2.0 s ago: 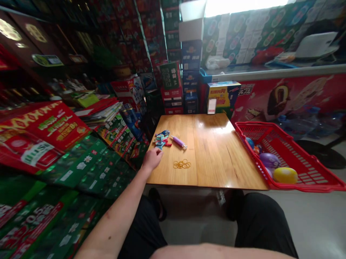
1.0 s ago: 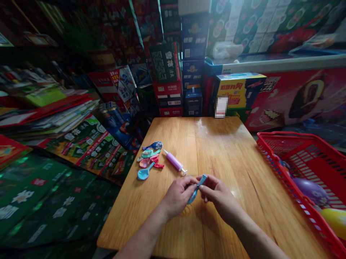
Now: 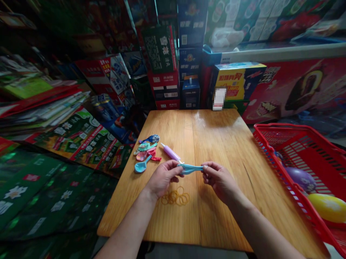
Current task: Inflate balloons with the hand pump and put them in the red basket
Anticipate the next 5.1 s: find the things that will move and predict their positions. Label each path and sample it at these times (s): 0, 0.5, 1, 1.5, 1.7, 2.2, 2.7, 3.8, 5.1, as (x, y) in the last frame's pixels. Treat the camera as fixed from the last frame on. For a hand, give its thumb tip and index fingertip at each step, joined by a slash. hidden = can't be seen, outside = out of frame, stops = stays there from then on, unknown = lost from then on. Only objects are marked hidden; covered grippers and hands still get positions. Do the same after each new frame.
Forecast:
light blue balloon with pink print: (189, 168) (188, 168) (182, 171) (177, 172) (170, 169) (158, 162) (162, 158) (164, 158) (169, 158)
purple hand pump: (171, 153) (171, 153) (171, 153) (171, 153) (171, 153) (182, 160) (196, 164) (189, 167) (189, 168)
left hand: (184, 168)/(181, 168) (177, 162)/(176, 164) (168, 165)/(165, 168) (185, 175)/(187, 183) (174, 168)/(174, 170) (164, 162)/(161, 159) (166, 158)/(162, 157) (172, 160)/(168, 159) (175, 164)/(173, 160)
right hand: (203, 167)/(203, 168) (203, 166)/(205, 171) (204, 170)/(207, 175) (183, 180)/(184, 181) (182, 179)/(181, 176) (190, 170)/(192, 173) (208, 168)/(207, 168) (202, 172)/(202, 171) (198, 176)/(196, 175)

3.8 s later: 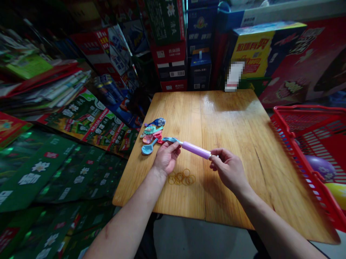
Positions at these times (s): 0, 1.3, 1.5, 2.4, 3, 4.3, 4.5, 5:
light blue balloon with pink print: (170, 140) (176, 140) (176, 140) (171, 138) (164, 133) (159, 123) (145, 124) (147, 121)
purple hand pump: (196, 150) (196, 151) (196, 151) (194, 152) (182, 143) (180, 142) (173, 140) (170, 147)
left hand: (179, 143)/(175, 141) (182, 146)/(180, 142) (181, 147)/(179, 144) (180, 148)/(177, 142) (167, 133)/(169, 133) (165, 138)/(166, 134) (159, 135)/(159, 132) (158, 133)/(158, 134)
right hand: (210, 155)/(210, 155) (206, 159)/(203, 158) (206, 159)/(204, 156) (203, 161)/(202, 156) (212, 153)/(209, 151) (218, 153)/(216, 154) (220, 154)/(218, 153) (204, 173)/(203, 170)

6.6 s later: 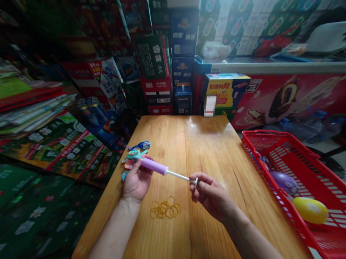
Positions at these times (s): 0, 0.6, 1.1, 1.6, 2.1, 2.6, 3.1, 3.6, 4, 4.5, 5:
light blue balloon with pink print: (137, 155) (143, 157) (142, 158) (147, 159) (145, 161) (145, 165) (133, 160) (140, 164) (144, 165) (128, 161) (124, 160)
purple hand pump: (154, 166) (171, 172) (173, 173) (168, 170) (175, 172) (178, 172) (168, 168) (174, 171) (177, 174) (165, 168) (159, 165)
left hand: (142, 159)/(143, 153) (155, 164)/(156, 163) (159, 168)/(159, 164) (152, 162)/(152, 160) (162, 167)/(164, 165) (159, 167)/(161, 163) (152, 165)/(154, 161) (156, 166)/(156, 165) (159, 169)/(160, 167) (150, 165)/(150, 163) (146, 162)/(147, 159)
right hand: (196, 183)/(191, 180) (192, 182)/(189, 179) (194, 184)/(191, 183) (196, 179)/(191, 177) (197, 177)/(194, 174) (202, 176)/(198, 171) (206, 174)/(203, 170) (200, 177)/(196, 173) (199, 178)/(195, 175) (206, 177)/(203, 172) (204, 176)/(201, 172)

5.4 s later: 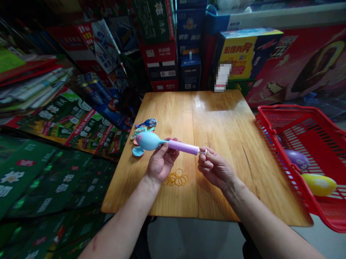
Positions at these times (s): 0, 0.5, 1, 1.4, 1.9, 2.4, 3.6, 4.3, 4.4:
light blue balloon with pink print: (148, 141) (151, 141) (131, 136) (147, 140) (149, 141) (139, 140) (141, 140) (144, 141) (146, 142)
purple hand pump: (183, 147) (187, 148) (169, 140) (183, 148) (184, 148) (178, 144) (180, 146) (181, 147) (183, 150)
left hand: (168, 143)/(170, 139) (169, 144)/(172, 139) (156, 139)/(158, 135) (166, 142)/(168, 139) (169, 144)/(172, 140) (161, 141)/(164, 136) (162, 141)/(165, 137) (163, 143)/(165, 139) (167, 145)/(170, 141)
right hand: (206, 153)/(202, 149) (209, 151)/(206, 148) (216, 150)/(213, 146) (207, 153)/(203, 149) (207, 154)/(203, 150) (216, 150)/(213, 146) (214, 151)/(211, 147) (212, 150)/(210, 147) (207, 153)/(203, 149)

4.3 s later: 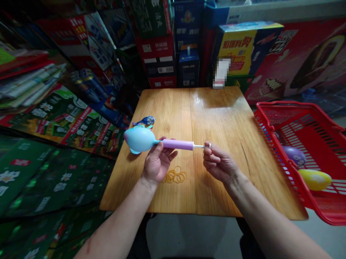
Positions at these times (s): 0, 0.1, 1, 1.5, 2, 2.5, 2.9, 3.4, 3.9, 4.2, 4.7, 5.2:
light blue balloon with pink print: (140, 139) (142, 139) (138, 132) (142, 134) (143, 135) (134, 137) (140, 133) (144, 135) (140, 138) (128, 133) (141, 134) (140, 133)
purple hand pump: (178, 145) (180, 147) (174, 143) (181, 146) (180, 147) (173, 143) (175, 142) (179, 146) (180, 146) (169, 139) (181, 144) (178, 145)
right hand: (209, 147)/(207, 144) (204, 150)/(201, 146) (211, 147)/(207, 145) (204, 150)/(201, 147) (203, 148)/(200, 146) (209, 146)/(207, 144) (209, 146)/(206, 144) (201, 149)/(198, 146) (202, 148)/(198, 147) (210, 144)/(207, 143) (207, 146)/(202, 145) (201, 149)/(196, 147)

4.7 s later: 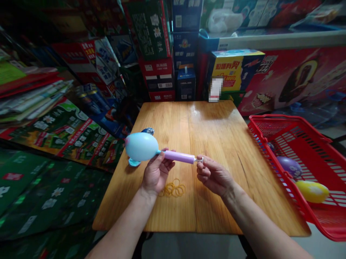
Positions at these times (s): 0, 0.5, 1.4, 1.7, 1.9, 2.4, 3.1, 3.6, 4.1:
light blue balloon with pink print: (142, 147) (141, 146) (128, 145) (141, 148) (136, 146) (142, 145) (139, 145) (142, 146) (143, 146)
purple hand pump: (180, 157) (177, 158) (167, 152) (178, 158) (176, 156) (179, 158) (175, 156) (180, 156) (181, 156)
left hand: (162, 151)/(164, 148) (163, 153)/(166, 150) (153, 149)/(156, 146) (164, 154)/(166, 151) (158, 151)/(161, 148) (163, 153)/(166, 150) (158, 151)/(161, 148) (163, 152)/(166, 149) (166, 152)/(169, 149)

